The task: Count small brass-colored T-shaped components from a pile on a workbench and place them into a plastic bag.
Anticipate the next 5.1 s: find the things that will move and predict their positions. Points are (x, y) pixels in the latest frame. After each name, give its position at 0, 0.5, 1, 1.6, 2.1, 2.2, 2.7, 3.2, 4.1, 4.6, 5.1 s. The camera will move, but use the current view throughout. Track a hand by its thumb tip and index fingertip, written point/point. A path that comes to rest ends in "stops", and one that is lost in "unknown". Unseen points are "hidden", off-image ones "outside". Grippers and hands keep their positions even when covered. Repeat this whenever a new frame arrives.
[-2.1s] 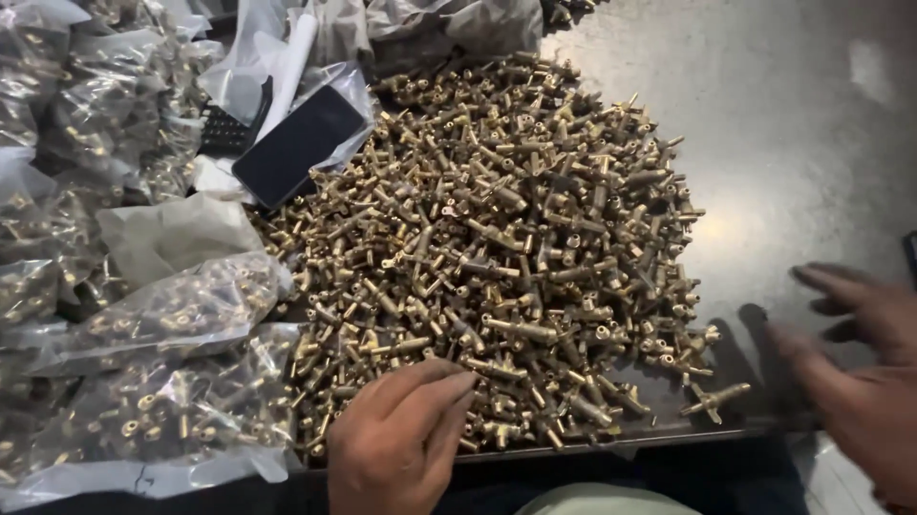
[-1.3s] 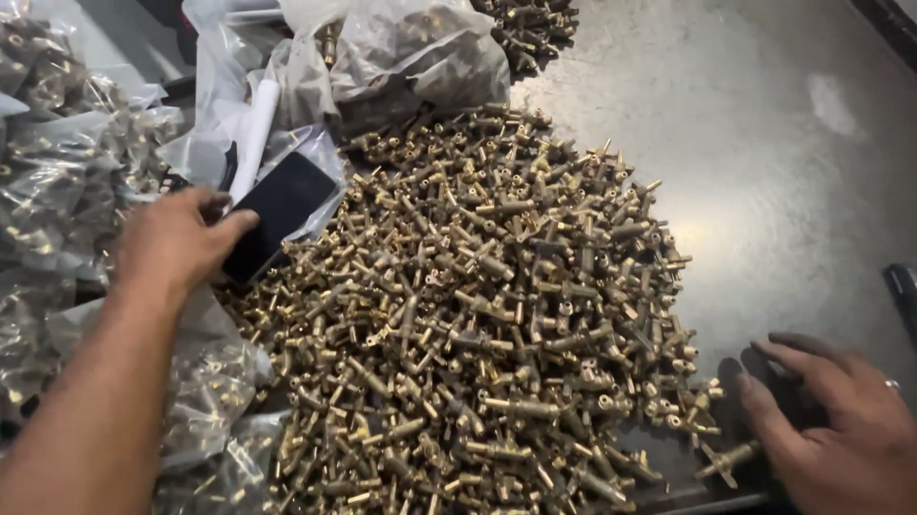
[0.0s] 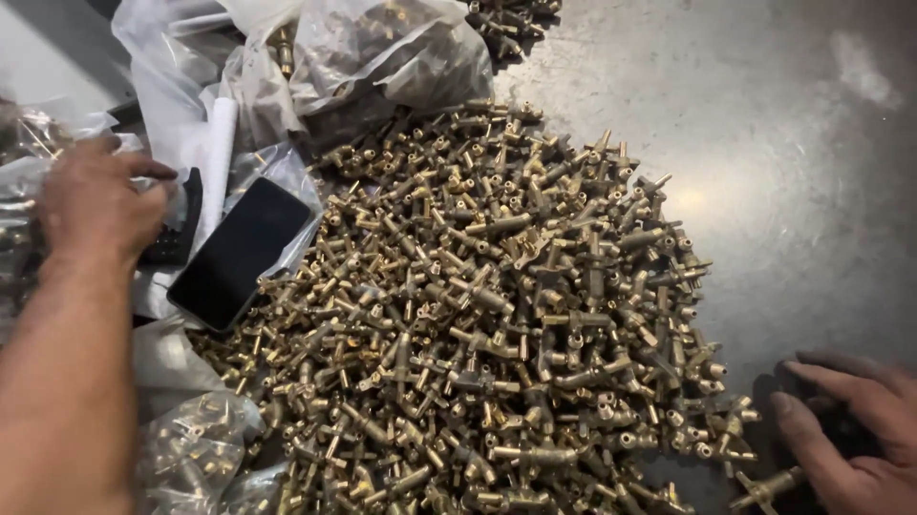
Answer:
clear plastic bag: hidden hidden (270, 172) outside outside outside outside outside outside outside outside
right hand: (780, 402)/(798, 375) (797, 398)/(814, 373) (820, 430)/(839, 370) outside outside outside outside outside outside outside outside

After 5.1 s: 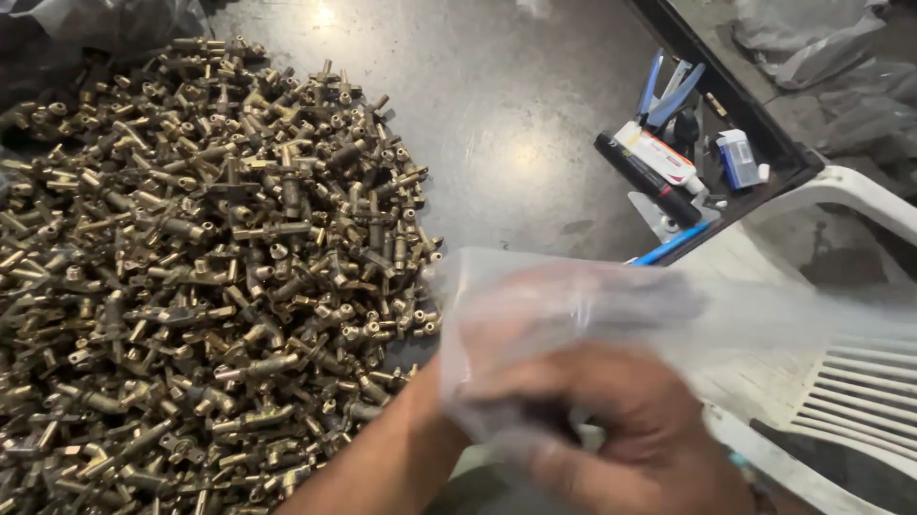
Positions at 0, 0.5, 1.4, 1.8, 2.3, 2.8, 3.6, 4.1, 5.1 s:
clear plastic bag: (630, 315) (552, 271) (723, 128) (669, 137) (684, 155) (729, 128) (741, 108) (751, 127) (747, 128)
handful of brass T-shaped components: hidden hidden hidden hidden (461, 316) (512, 237) (521, 236) (521, 236) (546, 229)
left hand: (584, 317)/(623, 292) (574, 192)/(615, 185) (518, 307)/(533, 224) (485, 343)/(475, 279) (453, 346)/(453, 301) (494, 231)/(499, 179) (431, 17)/outside (452, 33)/outside (557, 297)/(548, 166)
right hand: (533, 434)/(511, 374) (559, 450)/(555, 380) (635, 200)/(633, 181) (585, 194)/(592, 165) (580, 209)/(581, 188) (661, 166)/(666, 160) (653, 167)/(663, 146) (648, 171)/(657, 156) (637, 161)/(648, 146)

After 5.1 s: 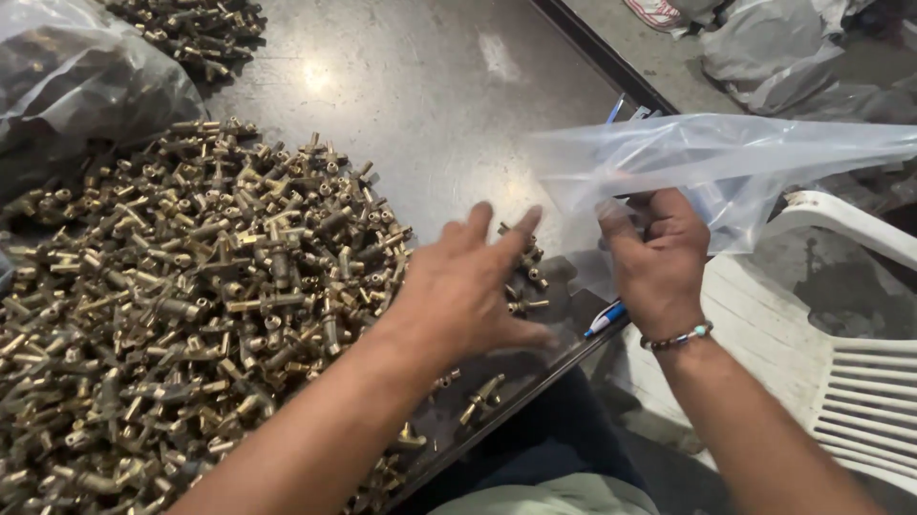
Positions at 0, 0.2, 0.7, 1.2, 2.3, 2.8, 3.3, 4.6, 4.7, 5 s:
clear plastic bag: (702, 169) (698, 150) (674, 128) (652, 134) (656, 140) (657, 131) (652, 135) (583, 204) (568, 204) (559, 209)
handful of brass T-shaped components: (523, 272) (535, 274) (540, 268) (533, 257) (514, 214) (512, 216) (501, 216) (527, 246) (508, 234) (534, 195)
left hand: (536, 340)/(519, 213) (559, 328)/(548, 250) (557, 288)/(541, 252) (552, 281)/(544, 240) (526, 233)/(495, 215) (526, 244)/(494, 207) (503, 239)/(487, 225) (526, 208)/(536, 214) (511, 194)/(523, 197) (514, 208)/(514, 223)
right hand: (603, 203)/(613, 188) (609, 194)/(613, 180) (582, 214)/(590, 183) (572, 199)/(572, 178) (561, 188)/(562, 178) (593, 161)/(595, 154) (586, 183)/(585, 168) (529, 220)/(536, 211) (523, 238)/(532, 229) (549, 263)/(573, 229)

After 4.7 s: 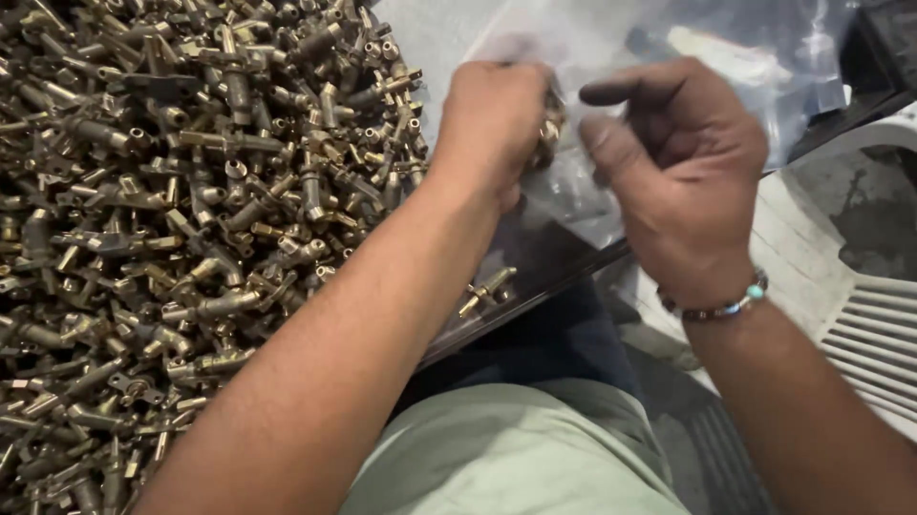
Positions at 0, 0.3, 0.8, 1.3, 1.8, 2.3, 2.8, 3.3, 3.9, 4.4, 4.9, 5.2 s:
clear plastic bag: (666, 79) (651, 84) (655, 90) (705, 48) (644, 69) (708, 67) (712, 64) (709, 67) (706, 68) (706, 63) (723, 53) (774, 48)
handful of brass T-shaped components: (549, 129) (594, 79) (574, 115) (628, 44) hidden hidden hidden hidden hidden hidden hidden hidden
handful of brass T-shaped components: hidden hidden hidden hidden (487, 258) (575, 206) (575, 206) (589, 205) (596, 193) (596, 197) (630, 221) (556, 185)
black marker with red band: hidden hidden hidden (564, 149) (564, 149) (564, 149) (564, 149) (564, 149) (564, 149) (564, 149) (597, 118) (560, 113)
left hand: (568, 72)/(579, 80) (574, 88)/(564, 112) (539, 157)/(557, 144) (593, 18)/outside (441, 269)/(457, 223) (501, 266)/(506, 222) (546, 299)/(531, 272) (565, 225)/(554, 188) (564, 275)/(575, 234) (565, 204)/(552, 177) (628, 234)/(630, 205) (593, 154)/(579, 166)
right hand: (593, 121)/(606, 111) (618, 157)/(661, 115) (614, 191)/(614, 151) (738, 31)/(717, 3) (680, 102)/(686, 79) (748, 80)/(768, 51) (749, 84)/(771, 51) (741, 90)/(769, 54) (735, 88)/(766, 53) (733, 84)/(762, 51) (794, 60)/(845, 27) (839, 60)/outside

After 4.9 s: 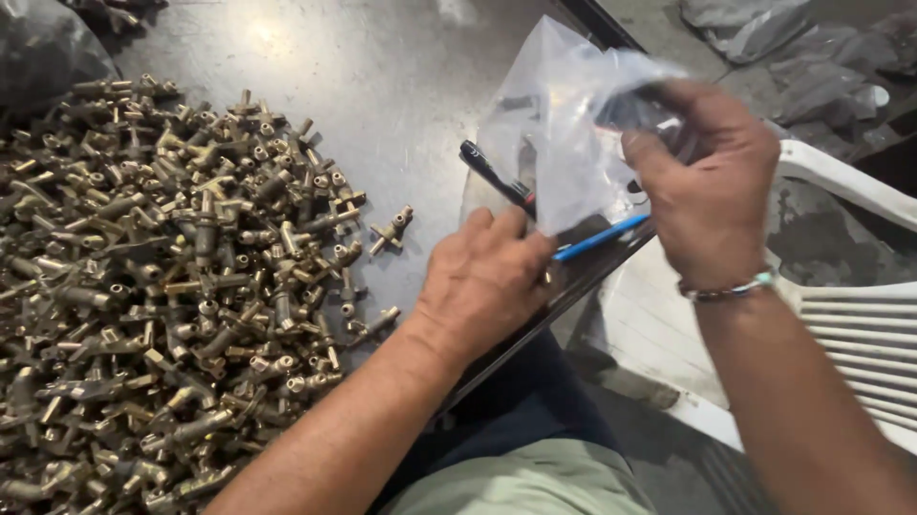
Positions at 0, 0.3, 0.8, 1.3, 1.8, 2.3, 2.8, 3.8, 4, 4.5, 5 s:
clear plastic bag: (573, 122) (585, 125) (547, 134) (508, 165) (496, 153) (500, 142) (588, 137) (526, 147) (527, 148) (528, 146) (535, 157)
handful of brass T-shaped components: (537, 272) (454, 256) (490, 181) (417, 328) (459, 242) (493, 208) hidden hidden hidden hidden hidden
handful of brass T-shaped components: hidden hidden hidden hidden hidden hidden hidden (408, 247) (408, 247) (408, 247) (455, 251)
black marker with red band: (502, 182) (438, 190) stops
left hand: (542, 282)/(537, 257) (482, 224)/(478, 233) (513, 118)/(534, 134) (426, 275)/(450, 286) (460, 170)/(473, 157) (459, 135)/(533, 153) (435, 91)/(408, 54) (361, 331)/(352, 306) (363, 291)/(348, 275) (364, 263)/(342, 253) (466, 278)/(455, 236)
right hand: (629, 119)/(659, 89) (637, 127)/(637, 52) (571, 178)/(530, 57) (453, 322)/(410, 247) (477, 304)/(412, 167) (499, 311)/(445, 178) (621, 145)/(638, 63) (525, 186)/(528, 119) (542, 173)/(549, 106) (546, 169)/(550, 110) (580, 163)/(591, 91)

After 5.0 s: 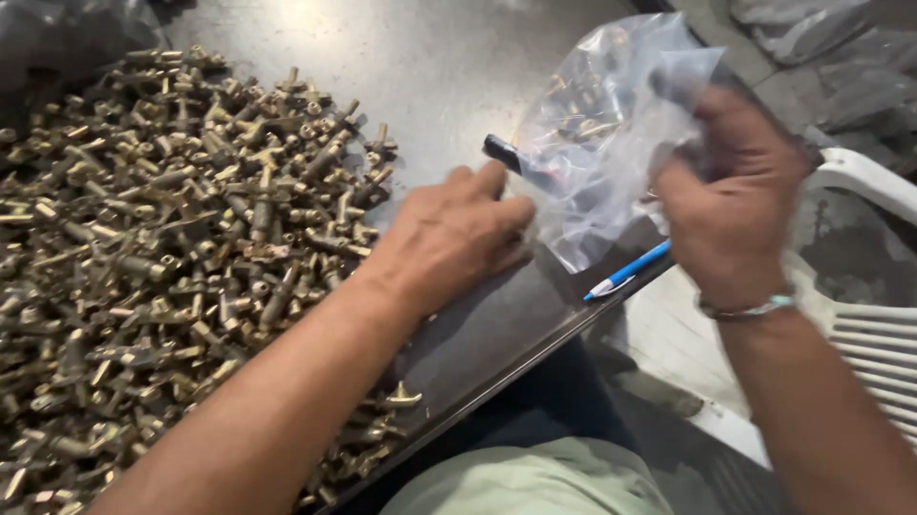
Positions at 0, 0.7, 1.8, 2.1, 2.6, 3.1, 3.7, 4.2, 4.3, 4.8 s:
clear plastic bag: (609, 136) (616, 147) (671, 102) (600, 136) (592, 129) (607, 117) (610, 125) (629, 135) (626, 140) (650, 108)
handful of brass T-shaped components: (509, 229) (485, 232) hidden hidden hidden hidden hidden hidden hidden hidden
handful of brass T-shaped components: hidden hidden hidden hidden (514, 254) (514, 254) (538, 267) (547, 277) (549, 281) (524, 280)
left hand: (519, 257)/(511, 214) (520, 235)/(536, 199) unknown
right hand: (658, 145)/(681, 68) (692, 179)/(652, 91) (735, 120)/(772, 42) (600, 223)/(604, 147) (557, 217)/(580, 153) (570, 193)/(605, 129) (610, 173)/(634, 112) (723, 156)/(711, 124) (717, 176)/(678, 146) (679, 145)/(686, 13)

